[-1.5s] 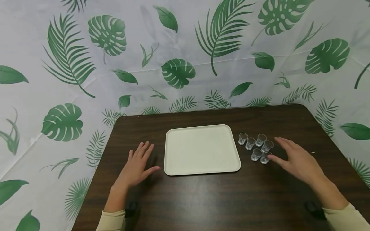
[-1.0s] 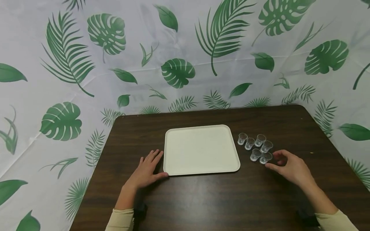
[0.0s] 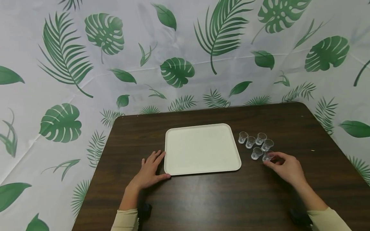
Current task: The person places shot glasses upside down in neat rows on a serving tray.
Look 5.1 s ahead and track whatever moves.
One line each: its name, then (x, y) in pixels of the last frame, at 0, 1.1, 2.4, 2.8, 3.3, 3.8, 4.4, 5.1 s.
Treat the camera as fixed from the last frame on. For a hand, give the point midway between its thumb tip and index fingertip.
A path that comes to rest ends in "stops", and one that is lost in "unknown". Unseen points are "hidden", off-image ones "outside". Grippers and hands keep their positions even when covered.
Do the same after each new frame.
clear shot glass: (268, 157) (208, 145) (171, 144) stops
right hand: (268, 158) (209, 145) (171, 142) (174, 140) (179, 140) (191, 140) (252, 141) (276, 149)

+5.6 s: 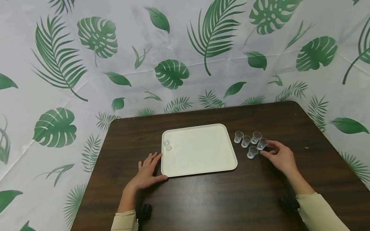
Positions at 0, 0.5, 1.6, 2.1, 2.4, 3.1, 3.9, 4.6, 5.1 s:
clear shot glass: (262, 144) (263, 144) (264, 144) (266, 144) (269, 142) (271, 133) (229, 130) (198, 142) (185, 143)
right hand: (265, 146) (264, 146) (265, 146) (267, 146) (271, 144) (272, 136) (232, 132) (200, 140) (185, 141)

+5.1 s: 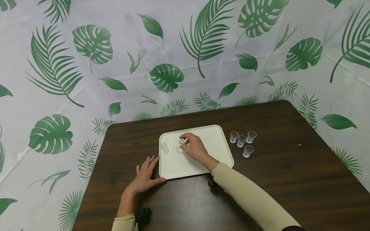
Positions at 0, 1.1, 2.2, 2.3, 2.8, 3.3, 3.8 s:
clear shot glass: (182, 144) (174, 147) stops
right hand: (182, 142) (173, 145) (176, 144) (177, 144) (181, 143) (205, 132) (241, 122)

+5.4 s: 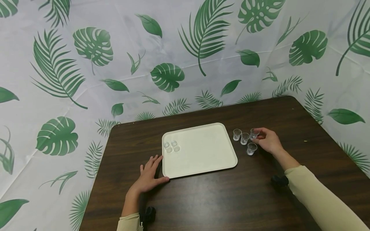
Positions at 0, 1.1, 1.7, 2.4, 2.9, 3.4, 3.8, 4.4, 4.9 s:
clear shot glass: (254, 134) (254, 134) (255, 134) (256, 128) (249, 121) (231, 121) (215, 130) (200, 140) (186, 144)
right hand: (255, 135) (254, 136) (255, 136) (256, 130) (252, 123) (234, 122) (217, 129) (201, 137) (187, 141)

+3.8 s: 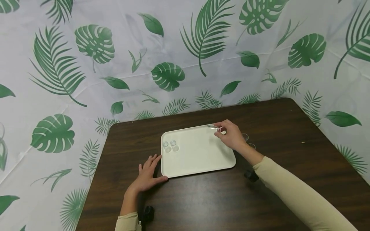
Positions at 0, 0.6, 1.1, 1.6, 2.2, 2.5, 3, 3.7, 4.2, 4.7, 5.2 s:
clear shot glass: (215, 130) (199, 140) (186, 144) (182, 145) stops
right hand: (216, 129) (200, 136) (186, 141) (182, 141) (182, 141) (182, 140) (185, 139) (199, 134) (240, 133) (253, 145) (251, 151)

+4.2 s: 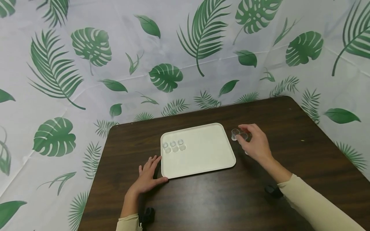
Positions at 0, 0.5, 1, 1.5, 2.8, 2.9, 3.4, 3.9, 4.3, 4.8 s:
clear shot glass: (250, 149) (250, 149) (249, 149) (249, 149) (251, 148) (252, 148) (256, 143) (255, 138) (249, 132) (237, 128)
right hand: (239, 132) (252, 144) (250, 150) (249, 151) (252, 150) (253, 150) (256, 146) (258, 140) (252, 134) (241, 129)

